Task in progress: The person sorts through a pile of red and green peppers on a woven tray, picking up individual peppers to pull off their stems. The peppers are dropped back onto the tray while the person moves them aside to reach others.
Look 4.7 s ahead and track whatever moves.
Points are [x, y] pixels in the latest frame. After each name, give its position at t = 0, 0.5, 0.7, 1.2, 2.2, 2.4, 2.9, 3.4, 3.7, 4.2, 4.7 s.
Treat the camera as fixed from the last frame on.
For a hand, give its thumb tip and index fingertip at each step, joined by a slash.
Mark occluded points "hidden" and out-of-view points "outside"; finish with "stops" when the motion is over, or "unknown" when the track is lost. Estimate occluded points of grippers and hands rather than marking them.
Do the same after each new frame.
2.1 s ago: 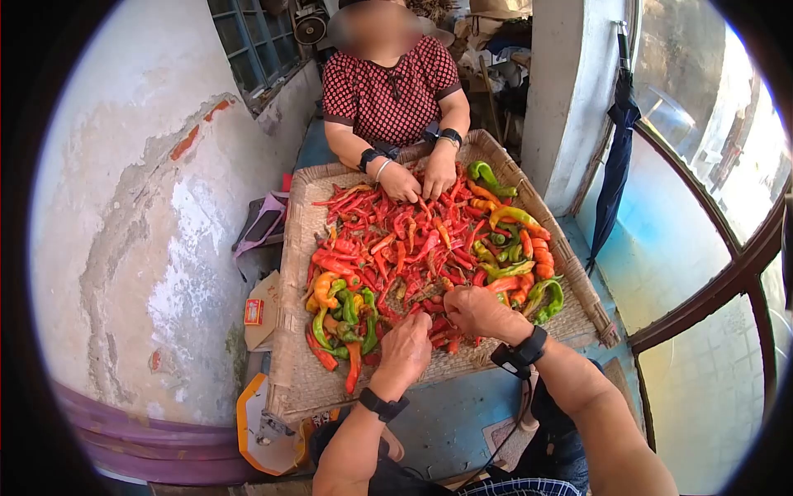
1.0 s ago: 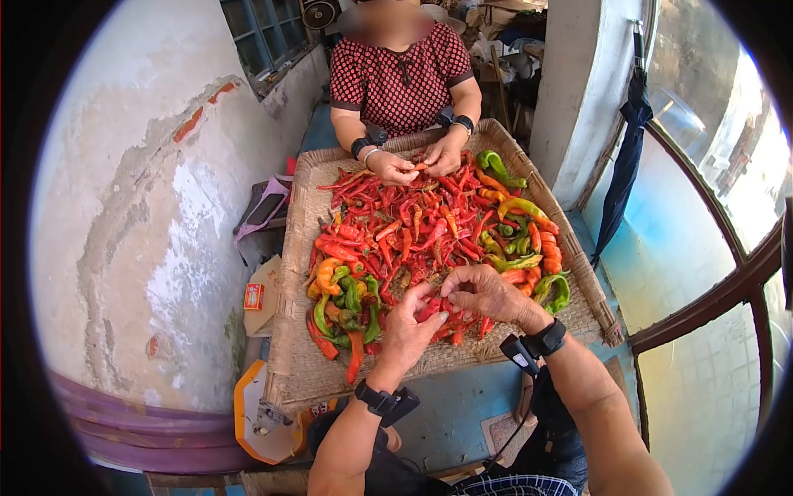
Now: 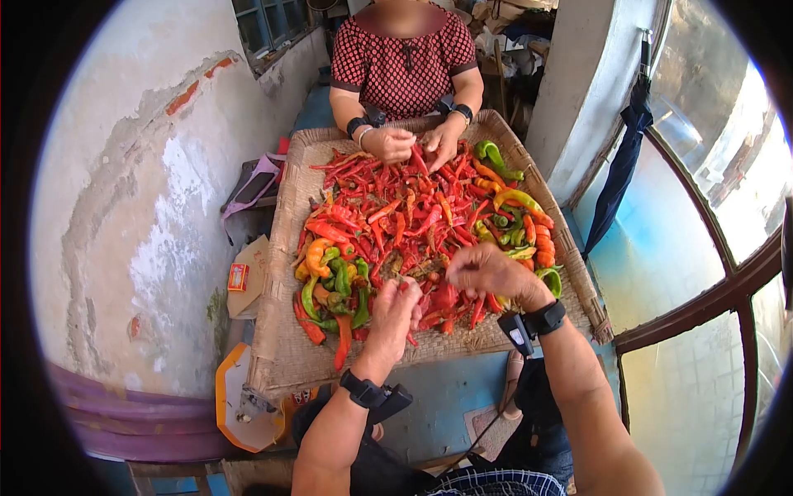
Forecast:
left hand: [421, 289]/[418, 290] [417, 286]/[419, 273] [397, 274]/[393, 263] [458, 327]/[458, 293] [417, 300]/[412, 271] [403, 299]/[397, 277] [377, 348]/[384, 336] [379, 345]/[386, 341] [427, 312]/[416, 286] [431, 316]/[430, 310] [427, 304]/[427, 293]
right hand: [449, 280]/[446, 280] [418, 317]/[423, 313] [442, 289]/[446, 289] [483, 309]/[486, 295] [452, 282]/[438, 258] [457, 285]/[451, 280] [453, 289]/[431, 269] [459, 287]/[442, 268] [458, 281]/[449, 255] [461, 229]/[464, 210] [447, 308]/[438, 295]

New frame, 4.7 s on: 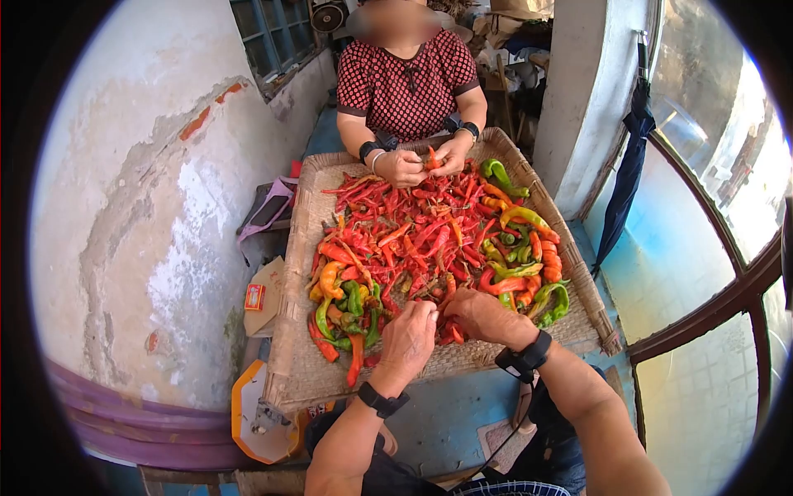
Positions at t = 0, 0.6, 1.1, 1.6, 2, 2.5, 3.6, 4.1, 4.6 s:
left hand: [435, 322]/[434, 311] [445, 354]/[451, 346] [421, 321]/[419, 311] [436, 317]/[432, 311] [436, 331]/[434, 314] [450, 334]/[445, 322] [419, 330]/[415, 317] [416, 304]/[408, 294] [432, 301]/[432, 296]
right hand: [455, 326]/[447, 314] [464, 317]/[460, 313] [458, 259]/[461, 237] [457, 331]/[457, 324] [463, 318]/[454, 292] [472, 316]/[467, 309] [467, 324]/[465, 313] [474, 291]/[476, 291] [435, 326]/[439, 313]

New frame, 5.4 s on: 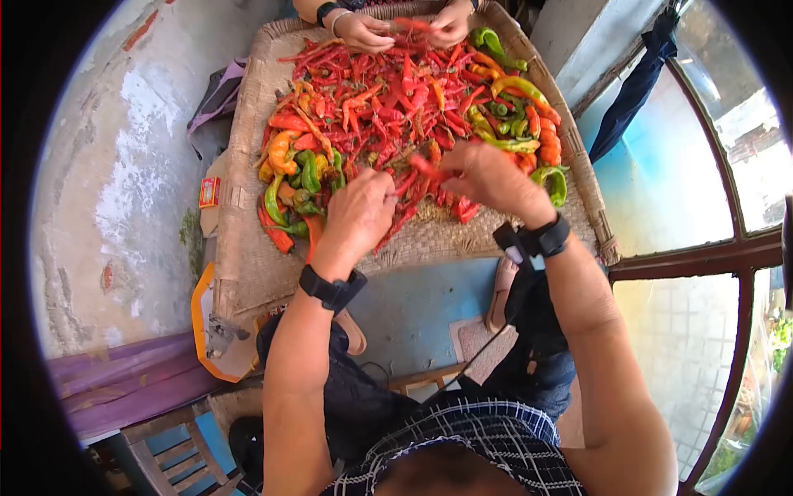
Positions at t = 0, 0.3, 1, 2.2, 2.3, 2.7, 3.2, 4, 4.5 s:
long red pepper: [430, 169] [443, 121] [401, 80] stops
wrinkled red pepper: [405, 185] [402, 173] [385, 169] [381, 165] [377, 162] hidden hidden hidden hidden
orange-red pepper: hidden [420, 176] [420, 176] [420, 176] [420, 176] hidden hidden [416, 171] [392, 171]
left hand: [392, 197]/[382, 191] [394, 184]/[384, 183] [394, 191]/[382, 144] [384, 183]/[374, 185] [383, 177]/[372, 182] [393, 219]/[380, 214] [385, 214]/[382, 208] [402, 196]/[391, 193] [391, 194]/[377, 186]
right hand: [448, 185]/[447, 173] [437, 141]/[448, 154] [448, 108]/[443, 107] [462, 117]/[460, 121] [447, 129]/[450, 117] [437, 217]/[430, 201] [443, 184]/[433, 176] [423, 173]/[433, 182] [443, 162]/[448, 169]

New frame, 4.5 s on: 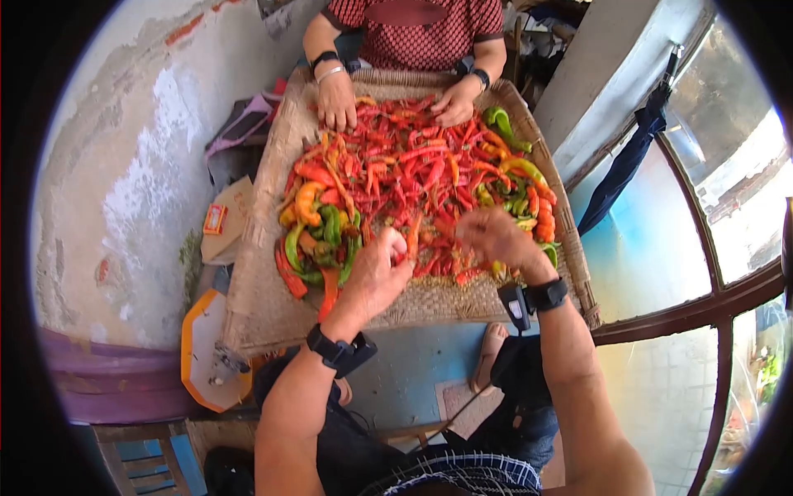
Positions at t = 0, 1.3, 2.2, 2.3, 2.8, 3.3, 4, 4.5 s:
slender red pepper: hidden hidden [451, 234] [452, 242] [468, 150] hidden hidden hidden
thin red pepper: hidden hidden hidden hidden [419, 260] [435, 286] hidden hidden
left hand: [408, 258]/[396, 249] [412, 256]/[413, 248] [416, 259]/[416, 254] [414, 260]/[413, 253] [402, 256]/[405, 243] [420, 268]/[419, 258] [421, 269]/[418, 265] [391, 291]/[393, 276]
right hand: [456, 234]/[459, 241] [440, 291]/[444, 290] [463, 249]/[462, 233] [467, 243]/[468, 235] [497, 177]/[499, 154] [442, 276]/[446, 280] [426, 277]/[430, 273] [450, 214]/[452, 206]

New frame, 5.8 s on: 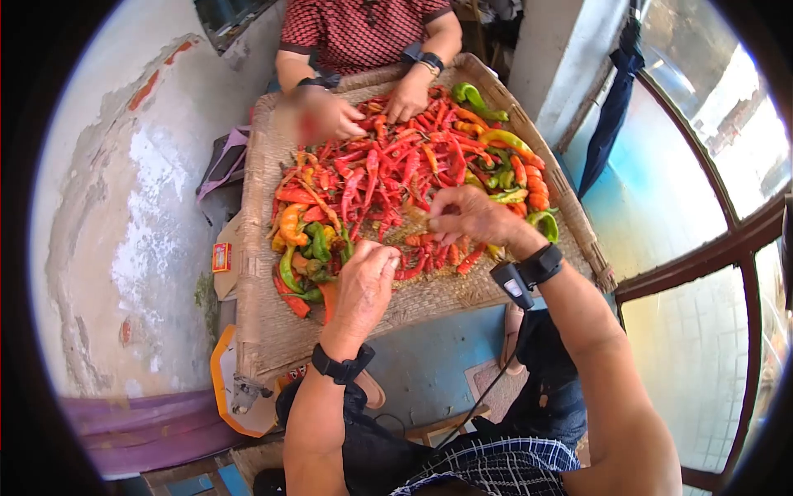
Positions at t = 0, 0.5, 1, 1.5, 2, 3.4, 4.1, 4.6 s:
left hand: [394, 259]/[395, 253] [407, 255]/[408, 247] [386, 255]/[392, 247] [389, 275]/[391, 266] [395, 283]/[395, 277] [413, 250]/[410, 226] [383, 260]/[382, 254] [396, 239]/[389, 226]
right hand: [429, 223]/[434, 224] [416, 145]/[424, 136] [391, 167]/[397, 150] [421, 218]/[401, 201] [351, 184]/[359, 177] [446, 231]/[443, 219] [454, 171]/[452, 155] [399, 280]/[396, 262]

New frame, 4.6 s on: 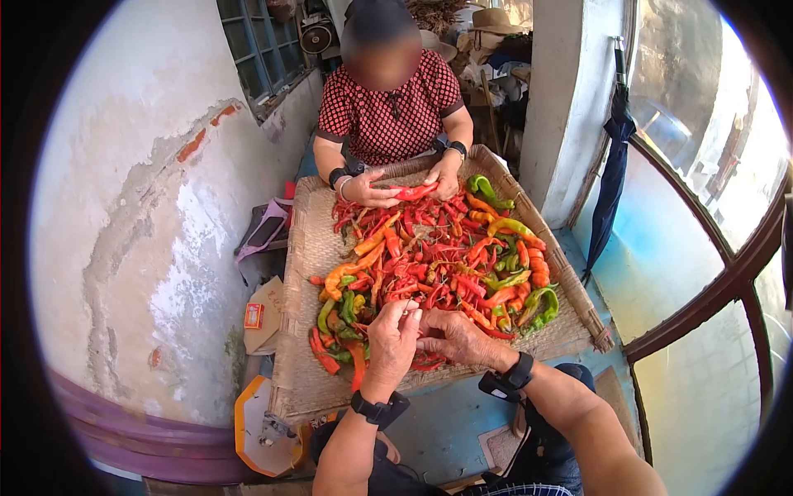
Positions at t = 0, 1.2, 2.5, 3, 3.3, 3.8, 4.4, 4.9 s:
left hand: [417, 313]/[412, 303] [400, 347]/[402, 337] [388, 304]/[387, 299] [418, 332]/[414, 308] [400, 321]/[399, 305] [408, 316]/[404, 314] [413, 329]/[407, 325] [414, 334]/[407, 329]
right hand: [418, 347]/[416, 332] [445, 339]/[428, 319] [436, 338]/[441, 342] [444, 310]/[429, 291] [447, 300]/[438, 287] [453, 275]/[445, 268] [448, 280]/[450, 272] [452, 294]/[446, 299]

